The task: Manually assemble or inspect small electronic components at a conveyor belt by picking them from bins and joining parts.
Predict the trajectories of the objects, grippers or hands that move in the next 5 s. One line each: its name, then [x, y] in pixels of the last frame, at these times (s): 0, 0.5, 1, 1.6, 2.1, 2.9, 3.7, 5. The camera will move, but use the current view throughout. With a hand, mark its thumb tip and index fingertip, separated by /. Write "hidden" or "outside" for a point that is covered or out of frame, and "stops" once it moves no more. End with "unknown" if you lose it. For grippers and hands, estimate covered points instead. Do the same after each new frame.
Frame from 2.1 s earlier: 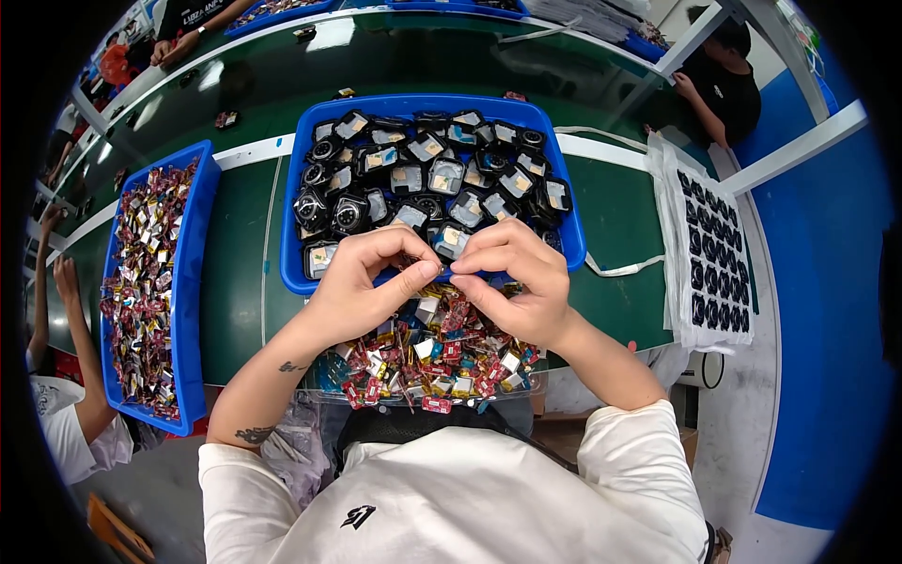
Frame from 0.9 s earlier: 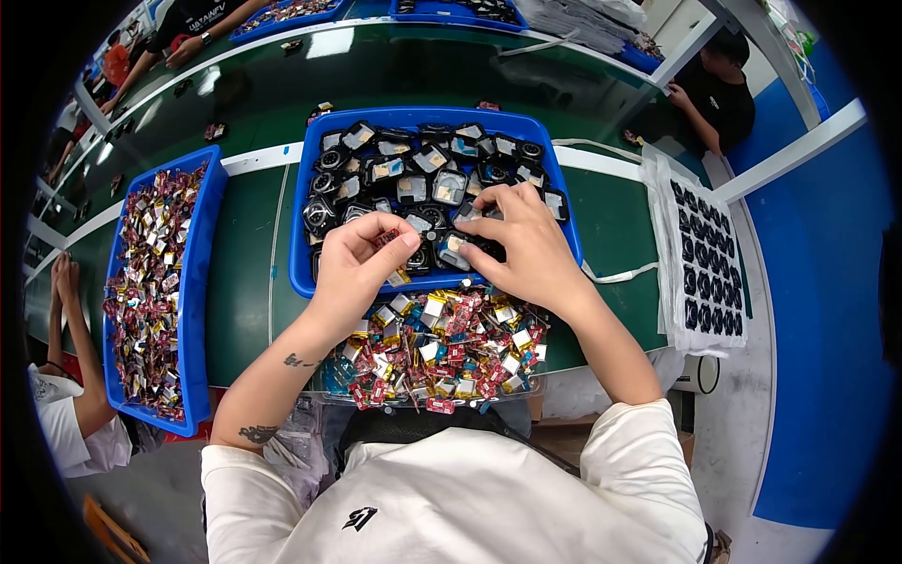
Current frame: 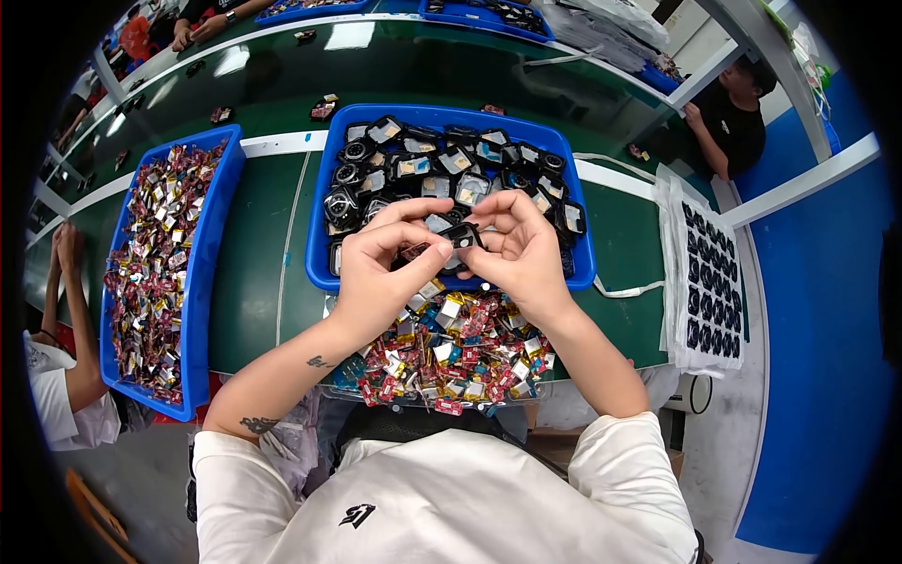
red circuit board with battery: [417, 252] [417, 252] [439, 257] [468, 248] [467, 253] [461, 246] [463, 277] [647, 155]
black watch case: [459, 241] [458, 244] [459, 245] [488, 242] [476, 244] [463, 243] [470, 283] [647, 157]
left hand: [444, 253]/[449, 249] [443, 248]/[446, 242] [449, 254]/[449, 246] [454, 259]/[453, 253] [453, 259]/[451, 254] [452, 253]/[443, 249] [448, 253]/[438, 250] [440, 259]/[434, 263]
right hand: [465, 244]/[476, 224] [457, 255]/[453, 224] [470, 244]/[465, 228] [484, 237]/[490, 223] [472, 252]/[477, 236] [476, 247]/[475, 230] [478, 278]/[465, 270] [540, 218]/[541, 208]

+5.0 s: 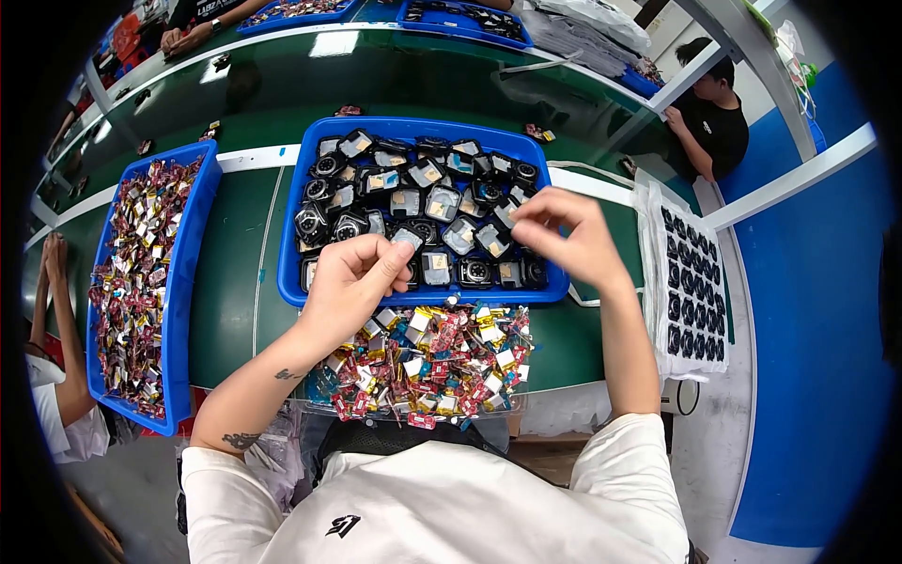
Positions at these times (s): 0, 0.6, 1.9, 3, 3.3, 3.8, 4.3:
red circuit board with battery: hidden [456, 308] [441, 305] [433, 291] [414, 297] [414, 300] [393, 278]
left hand: [414, 273]/[409, 278] [444, 327]/[438, 298] [433, 297]/[434, 292] [433, 303]/[419, 291] [437, 311]/[433, 295] [436, 306]/[434, 298] [412, 270]/[412, 270]
right hand: [518, 230]/[519, 220] [463, 300]/[468, 285] [455, 311]/[460, 295] [466, 293]/[463, 273] [461, 300]/[462, 288] [459, 309]/[463, 308] [451, 333]/[453, 318]

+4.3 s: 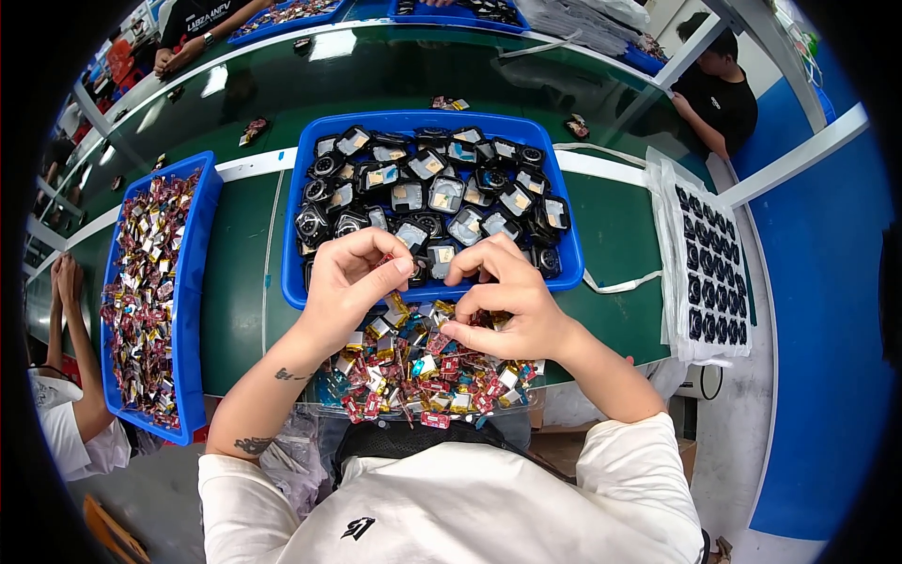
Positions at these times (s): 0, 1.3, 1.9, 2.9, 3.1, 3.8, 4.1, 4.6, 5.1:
red circuit board with battery: [390, 276] [369, 292] [379, 284] [426, 266] [435, 274] [458, 257] [599, 136] [623, 133] [596, 136]
black watch case: [500, 227] [443, 264] [432, 269] [455, 257] [455, 262] [461, 254] [601, 130] [622, 130] [596, 138]
left hand: [409, 267]/[410, 267] [426, 284]/[421, 285] [424, 277]/[422, 271] [429, 278]/[422, 267] [433, 285]/[428, 274] [433, 276]/[403, 278] [424, 274]/[407, 278] [418, 247]/[424, 283] [441, 299]/[440, 287]
right hand: [456, 329]/[457, 313] [448, 276]/[448, 244] [436, 284]/[429, 255] [463, 255]/[464, 236] [458, 262]/[463, 242] [471, 263]/[466, 237] [605, 119]/[607, 120] [614, 126]/[620, 122] [466, 322]/[466, 308]

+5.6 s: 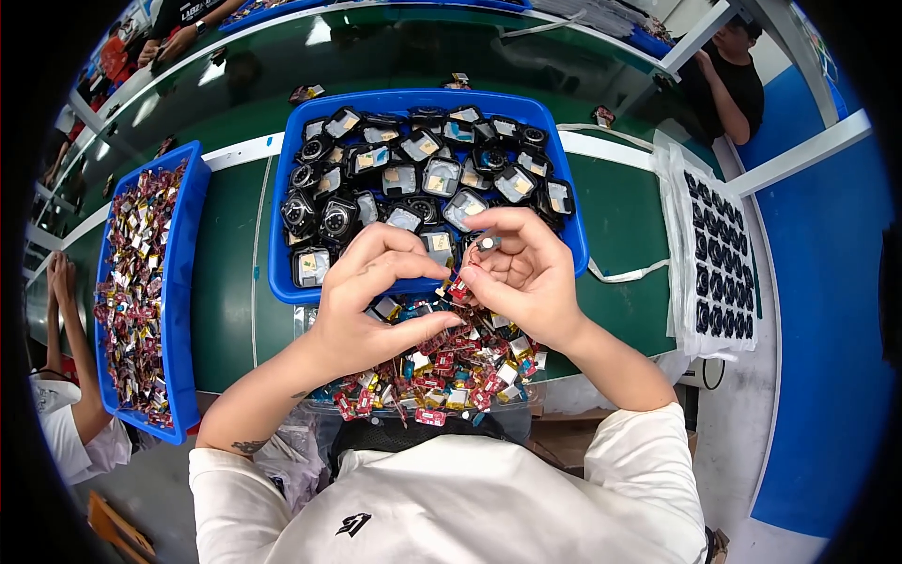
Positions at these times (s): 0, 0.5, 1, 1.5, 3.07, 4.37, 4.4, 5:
red circuit board with battery: [459, 288] [444, 290] [450, 273] [449, 287] [398, 279] [379, 267] stops
black watch case: [441, 176] [441, 176] [441, 176] [441, 176] [441, 176] [434, 244] [432, 244] [429, 255]
left hand: [448, 315]/[439, 272] [431, 297]/[437, 271] [423, 280]/[423, 267] [431, 303]/[420, 294] [417, 269]/[422, 266] [420, 264]/[419, 258] [419, 264]/[419, 256] [413, 261]/[416, 257]
right hand: [468, 273]/[468, 236] [462, 290]/[456, 276] [473, 273]/[473, 268] [466, 290]/[470, 273] [461, 301]/[463, 279] [444, 257]/[432, 222] [443, 259]/[430, 226] [434, 268]/[419, 238]

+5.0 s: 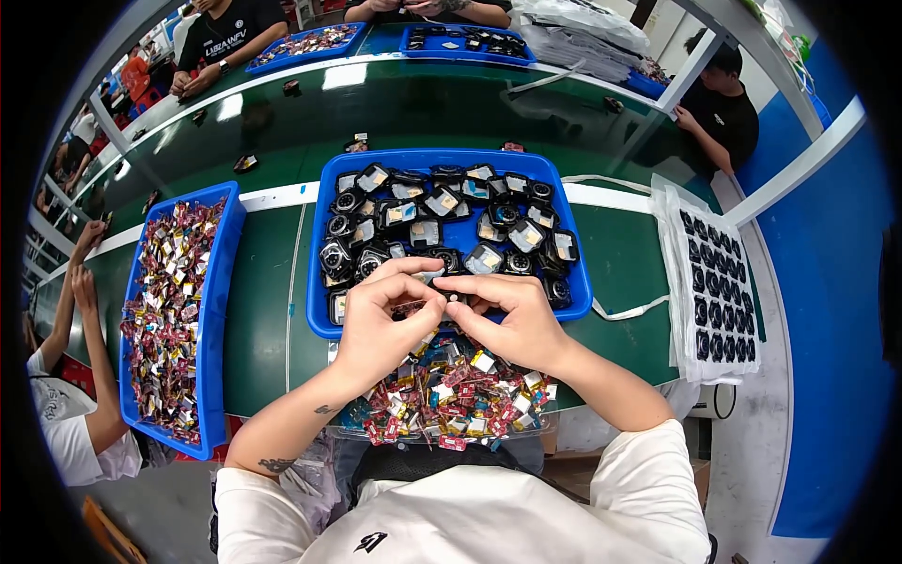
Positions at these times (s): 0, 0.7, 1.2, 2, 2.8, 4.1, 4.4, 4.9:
red circuit board with battery: [409, 309] [437, 308] [458, 288] [456, 298] [556, 145] [559, 131] stops
black watch case: [451, 298] [457, 298] [473, 285] [464, 294] [556, 138] [559, 127] stops
left hand: [437, 303]/[439, 300] [447, 313]/[452, 295] [441, 304]/[439, 293] [442, 303]/[426, 302] [430, 283]/[427, 318] [462, 326]/[468, 312] [461, 336]/[473, 320] [464, 327]/[460, 319]
right hand: [456, 309]/[443, 282] [463, 295]/[450, 277] [470, 283]/[461, 264] [459, 301]/[460, 283] [566, 134]/[565, 133] [480, 331]/[473, 283] [478, 335]/[477, 309] [485, 324]/[482, 310]

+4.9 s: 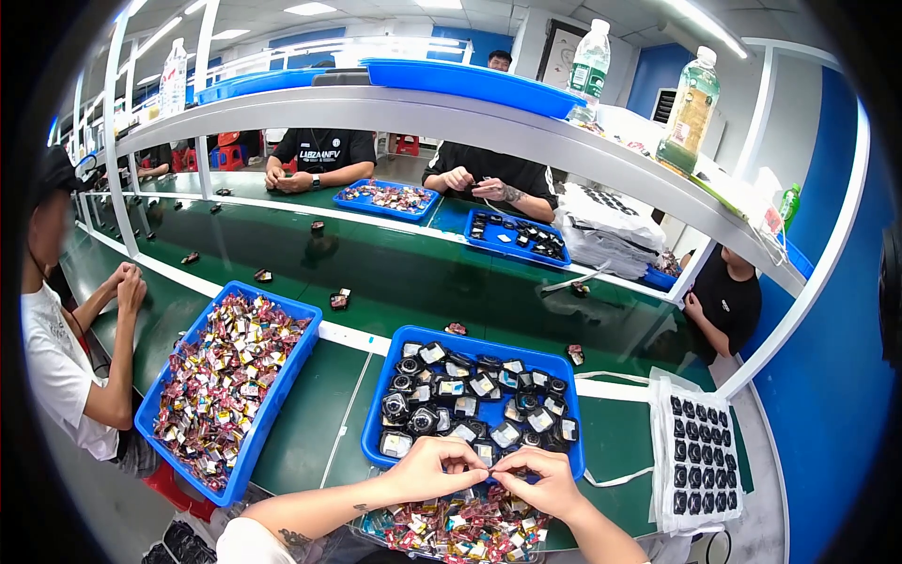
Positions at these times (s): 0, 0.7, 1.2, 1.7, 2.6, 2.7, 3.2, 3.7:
red circuit board with battery: [489, 472] [495, 475] [479, 468] [494, 486] [457, 445] [458, 447] [455, 457] [453, 460]
black watch case: [505, 434] [505, 434] [505, 434] [505, 434] [505, 434] [505, 434] [499, 449] [483, 462]
left hand: [483, 476]/[481, 470] [486, 482]/[491, 467] [491, 479]/[484, 472] [489, 480]/[493, 472] [474, 449]/[477, 438] [472, 451]/[477, 441] [471, 462]/[472, 460] [470, 465]/[469, 462]
right hand: [499, 477]/[499, 466] [496, 478]/[497, 463] [503, 473]/[507, 468] [501, 483]/[508, 484] [515, 452]/[510, 430] [517, 436]/[518, 414] [504, 444]/[507, 427] [486, 472]/[479, 448]

